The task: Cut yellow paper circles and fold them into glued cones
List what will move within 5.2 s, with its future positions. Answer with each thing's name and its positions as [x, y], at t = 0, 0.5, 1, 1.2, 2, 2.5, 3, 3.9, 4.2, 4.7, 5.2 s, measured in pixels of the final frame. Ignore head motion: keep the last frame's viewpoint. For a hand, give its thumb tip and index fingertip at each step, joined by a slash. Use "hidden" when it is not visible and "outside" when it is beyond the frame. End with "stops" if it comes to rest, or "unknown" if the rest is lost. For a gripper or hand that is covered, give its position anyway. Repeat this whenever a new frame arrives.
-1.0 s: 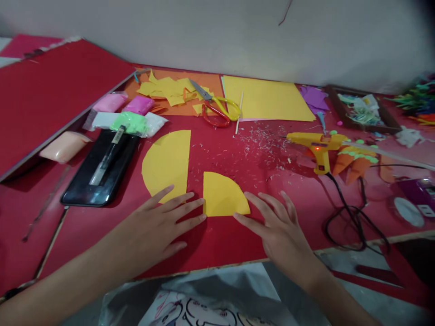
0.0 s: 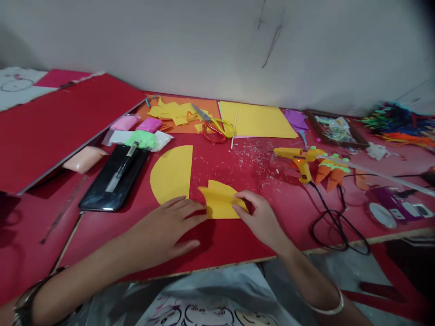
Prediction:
yellow paper piece: [222, 200] [218, 203] [214, 204] [216, 205] [222, 204] [220, 207] [218, 211] [212, 206] [212, 205] [204, 205] [206, 193]
yellow paper quarter circle: hidden hidden hidden hidden hidden hidden [249, 218] [243, 160] [239, 162] stops
left hand: [196, 239]/[212, 218] [203, 195]/[201, 175] [196, 197]/[198, 176] [188, 195]/[193, 176] [215, 202]/[218, 187] [216, 203]/[220, 188] [216, 203]/[220, 190] [206, 213]/[206, 188] [205, 213]/[206, 188] [194, 210]/[200, 181] [198, 195]/[201, 195]
right hand: [237, 203]/[233, 198] [223, 224]/[222, 201] [245, 193]/[246, 175] [247, 193]/[245, 192] [246, 193]/[249, 176] [249, 202]/[246, 188] [264, 216]/[262, 204] [259, 171]/[268, 153] [227, 198]/[226, 170] [206, 214]/[202, 177] [225, 191]/[214, 193]

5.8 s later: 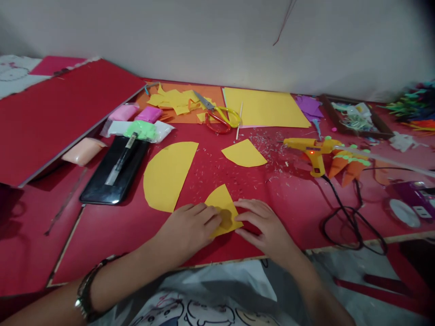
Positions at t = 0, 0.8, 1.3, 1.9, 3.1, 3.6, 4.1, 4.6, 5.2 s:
left hand: [213, 228]/[219, 221] [219, 223]/[218, 221] [221, 219]/[216, 219] [219, 217]/[215, 217] [219, 215]/[210, 211] [216, 218]/[207, 218] [217, 220]/[203, 221] [213, 214]/[201, 219] [213, 214]/[200, 219]
right hand: [239, 227]/[235, 222] [242, 229]/[238, 228] [242, 222]/[242, 225] [236, 221]/[237, 223] [254, 220]/[250, 213] [246, 229]/[242, 230] [243, 224]/[244, 231] [242, 223]/[244, 227] [250, 227]/[246, 225]

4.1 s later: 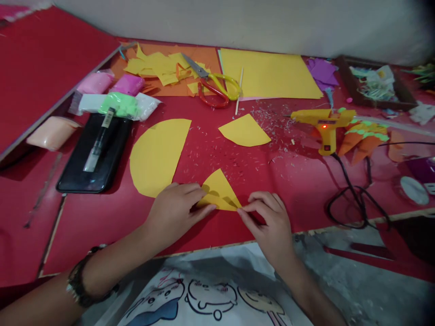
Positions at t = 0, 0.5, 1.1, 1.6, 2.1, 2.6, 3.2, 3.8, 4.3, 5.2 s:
yellow paper piece: [220, 192] [220, 192] [221, 192] [218, 192] [216, 193] [216, 195] [216, 197] [216, 197] [217, 196] [219, 202]
left hand: [214, 205]/[199, 207] [211, 199]/[197, 205] [210, 199]/[197, 205] [216, 207]/[197, 208] [216, 205]/[197, 206] [204, 208]/[193, 211] [204, 211]/[192, 218] [199, 207]/[191, 215] [189, 215]/[222, 216] [186, 213]/[202, 206]
right hand: [242, 208]/[244, 215] [242, 207]/[244, 211] [250, 210]/[246, 209] [240, 207]/[238, 210] [237, 205]/[239, 210] [237, 206]/[239, 210] [242, 212]/[242, 217] [243, 210]/[245, 216] [242, 209]/[244, 214] [226, 236]/[213, 206]

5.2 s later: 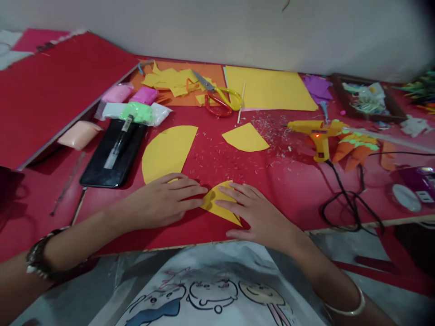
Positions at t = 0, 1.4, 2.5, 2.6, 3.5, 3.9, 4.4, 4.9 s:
yellow paper piece: [221, 200] [225, 195] [225, 195] [226, 194] [226, 193] [227, 195] [224, 192] [223, 191]
left hand: [191, 209]/[205, 204] [216, 210]/[212, 208] [209, 203]/[211, 196] [206, 203]/[216, 196] [203, 207]/[223, 198] [203, 208]/[224, 197] [210, 207]/[226, 186] [211, 211]/[223, 181]
right hand: [227, 232]/[216, 204] [230, 207]/[231, 209] [228, 198]/[235, 201] [228, 197]/[235, 201] [222, 229]/[212, 206] [252, 216]/[240, 203] [233, 205]/[225, 180] [231, 195]/[227, 187]

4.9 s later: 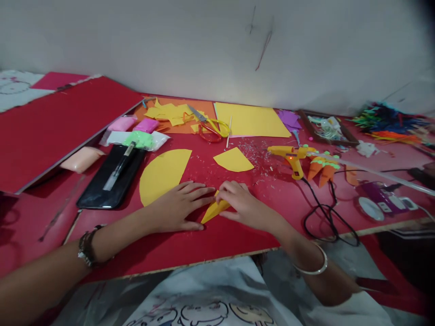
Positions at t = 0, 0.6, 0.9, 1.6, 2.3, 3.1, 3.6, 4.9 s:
yellow paper piece: [215, 208] [222, 200] [216, 196] [214, 192] stops
yellow hot glue gun: [292, 156] [292, 156] [292, 156] [263, 191] [254, 194] [253, 192] [253, 186] [254, 168]
left hand: [204, 229]/[215, 200] [206, 223]/[223, 211] [205, 222]/[218, 207] [204, 220]/[215, 200] [204, 220]/[215, 200] [204, 219]/[215, 200] [204, 217]/[210, 200] [203, 214]/[208, 197]
right hand: [222, 212]/[218, 205] [280, 176]/[283, 177] [290, 167]/[294, 163] [257, 206]/[272, 204] [262, 205]/[261, 195] [265, 203]/[266, 200] [263, 196]/[266, 195] [261, 180]/[262, 175]

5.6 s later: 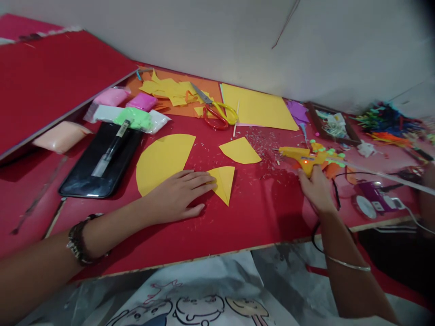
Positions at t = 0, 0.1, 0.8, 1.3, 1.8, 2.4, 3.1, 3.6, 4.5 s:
yellow paper piece: [224, 182] [225, 182] [223, 182] [215, 182] [211, 180] [209, 177] stops
left hand: [205, 204]/[217, 187] [205, 205]/[217, 187] [204, 203]/[213, 184] [199, 198]/[203, 185] [195, 188]/[199, 182] [193, 184]/[198, 179] [194, 184]/[200, 180] stops
right hand: [302, 169]/[305, 173] [299, 171]/[302, 173] [246, 189]/[234, 185] [238, 189]/[239, 192] [233, 187]/[223, 190] [225, 178]/[211, 180] [217, 189]/[214, 185] [216, 195]/[214, 185] [216, 205]/[213, 183]

